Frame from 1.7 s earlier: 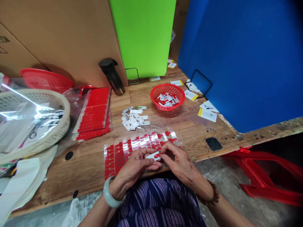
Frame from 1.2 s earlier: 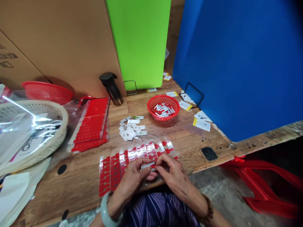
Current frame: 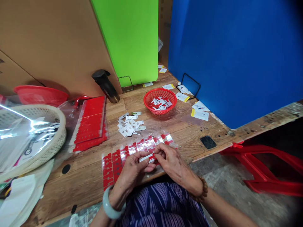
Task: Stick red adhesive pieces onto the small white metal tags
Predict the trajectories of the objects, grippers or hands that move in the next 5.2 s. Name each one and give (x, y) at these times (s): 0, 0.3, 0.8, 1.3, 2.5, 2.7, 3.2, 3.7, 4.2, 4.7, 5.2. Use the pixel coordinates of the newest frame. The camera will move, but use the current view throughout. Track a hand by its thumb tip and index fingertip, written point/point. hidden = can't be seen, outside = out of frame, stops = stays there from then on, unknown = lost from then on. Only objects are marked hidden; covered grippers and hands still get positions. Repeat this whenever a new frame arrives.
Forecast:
small white metal tag: hidden hidden hidden hidden hidden hidden (138, 124) (147, 158) (149, 161) (137, 144) (137, 143)
left hand: (153, 158)/(150, 155) (153, 158)/(150, 155) (151, 160)/(148, 156) (149, 161)/(148, 157) (142, 153)/(141, 151) (142, 153)/(141, 151) (142, 152)/(140, 150) (148, 155)/(146, 155) (149, 159)/(147, 159) (140, 145)/(137, 142) (140, 144)/(137, 140)
right hand: (157, 154)/(155, 156) (157, 155)/(156, 157) (157, 152)/(156, 143) (151, 153)/(152, 161) (137, 125)/(137, 124) (135, 127)/(134, 124) (139, 122)/(139, 127) (148, 160)/(148, 156) (154, 163)/(149, 161) (153, 137)/(149, 137) (152, 137)/(149, 136)

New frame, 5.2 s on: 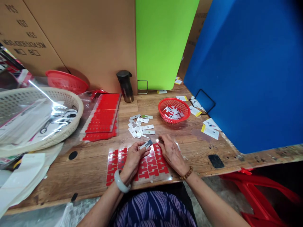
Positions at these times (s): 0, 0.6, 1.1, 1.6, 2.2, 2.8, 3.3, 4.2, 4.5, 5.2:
small white metal tag: (145, 145) (145, 145) (147, 148) (149, 157) stops
red adhesive piece: hidden hidden (158, 149) (153, 157) stops
left hand: (148, 147)/(145, 143) (148, 147)/(145, 142) (150, 152)/(147, 145) (152, 161)/(150, 153) (155, 162)/(151, 154) (156, 159)/(151, 154) (156, 158)/(151, 154) (157, 158)/(151, 154) (155, 160)/(150, 155) (154, 161)/(150, 156)
right hand: (161, 143)/(158, 141) (161, 146)/(159, 150) (161, 147)/(164, 149) (159, 156)/(160, 158) (160, 157)/(160, 159) (159, 157)/(159, 160) (160, 157)/(159, 159) stops

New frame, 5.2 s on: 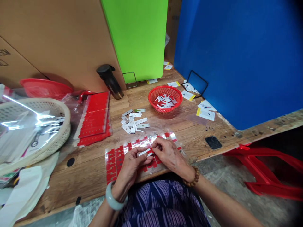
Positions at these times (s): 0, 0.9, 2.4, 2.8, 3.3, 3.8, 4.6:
small white metal tag: (144, 152) (146, 153) (144, 156) (142, 159) (145, 167) (147, 182) (154, 167)
red adhesive piece: (150, 152) (150, 151) (149, 153) (146, 159) (150, 165) (154, 166) (159, 167)
left hand: (150, 154)/(146, 149) (154, 152)/(152, 148) (153, 154)/(151, 148) (151, 158)/(148, 153) (150, 167)/(147, 161) (156, 184)/(153, 176) (139, 165)/(138, 154)
right hand: (155, 148)/(154, 150) (154, 149)/(153, 150) (154, 149)/(152, 151) (158, 144)/(157, 137) (151, 161)/(154, 163) (152, 182)/(156, 179) (159, 165)/(164, 163)

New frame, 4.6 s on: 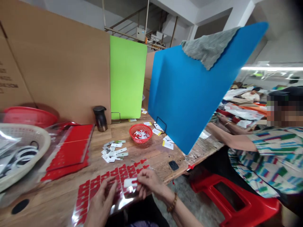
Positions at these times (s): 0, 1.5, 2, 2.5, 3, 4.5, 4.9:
small white metal tag: (122, 150) (120, 159) (122, 180) (126, 185) (121, 174) (120, 169) (120, 167)
left hand: (118, 184)/(116, 179) (119, 169)/(119, 167) (124, 176)/(124, 180) (128, 184)/(127, 187) (122, 175)/(120, 177) (120, 170)/(121, 168) (121, 169)/(121, 167)
right hand: (135, 177)/(138, 181) (127, 164)/(125, 168) (127, 172)/(125, 168) (129, 181)/(128, 179) (141, 166)/(141, 165) unknown

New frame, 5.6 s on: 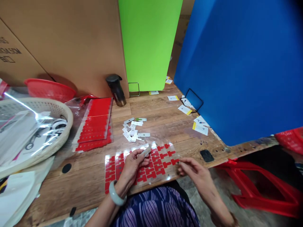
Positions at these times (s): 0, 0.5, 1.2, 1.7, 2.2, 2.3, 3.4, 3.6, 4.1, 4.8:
small white metal tag: (145, 152) (145, 148) (147, 148) (146, 148) (145, 158) stops
red adhesive piece: hidden hidden hidden (156, 155) (150, 158) stops
left hand: (148, 153)/(146, 152) (148, 149)/(146, 147) (150, 147)/(148, 147) (149, 148)/(147, 147) (148, 163)/(147, 155) (149, 164)/(147, 156) (151, 165)/(149, 156) (151, 166)/(150, 156) (149, 166)/(149, 156) (152, 163)/(150, 157)
right hand: (180, 164)/(178, 161) (159, 153)/(156, 151) (159, 153)/(155, 153) (160, 157)/(159, 160) (155, 156)/(155, 158) (154, 157)/(155, 159) stops

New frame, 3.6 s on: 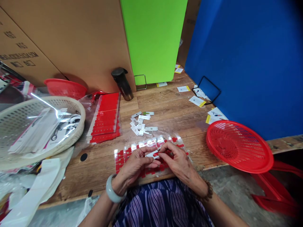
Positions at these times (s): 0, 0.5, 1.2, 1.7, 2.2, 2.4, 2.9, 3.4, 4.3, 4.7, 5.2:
small white metal tag: (152, 154) (152, 154) (151, 153) (150, 152) (148, 154) (149, 154) (147, 155) (148, 161) (224, 145) (177, 108) (177, 108)
small red perforated basket: (239, 147) (239, 147) (239, 147) (239, 147) (239, 147) (239, 147) (239, 147) (239, 147) (239, 147) (221, 132) (179, 107)
red adhesive piece: (156, 154) (156, 154) (156, 154) (156, 153) (155, 155) (155, 155) (154, 157) (157, 164) hidden hidden hidden
left hand: (157, 160)/(156, 150) (155, 160)/(156, 150) (158, 157)/(156, 151) (158, 155)/(155, 150) (157, 158)/(153, 152) (157, 157)/(154, 152) (155, 160)/(154, 154) (160, 171)/(156, 161) (155, 175)/(151, 161) (151, 171)/(151, 157) (153, 168)/(153, 154)
right hand: (161, 153)/(161, 155) (160, 153)/(160, 155) (161, 154)/(160, 156) (161, 155)/(161, 157) (161, 153)/(160, 154) (161, 153)/(159, 154) (158, 154)/(158, 155) (164, 155)/(161, 162) (240, 157)/(245, 144) (217, 151)/(210, 148) (161, 125)/(158, 124)

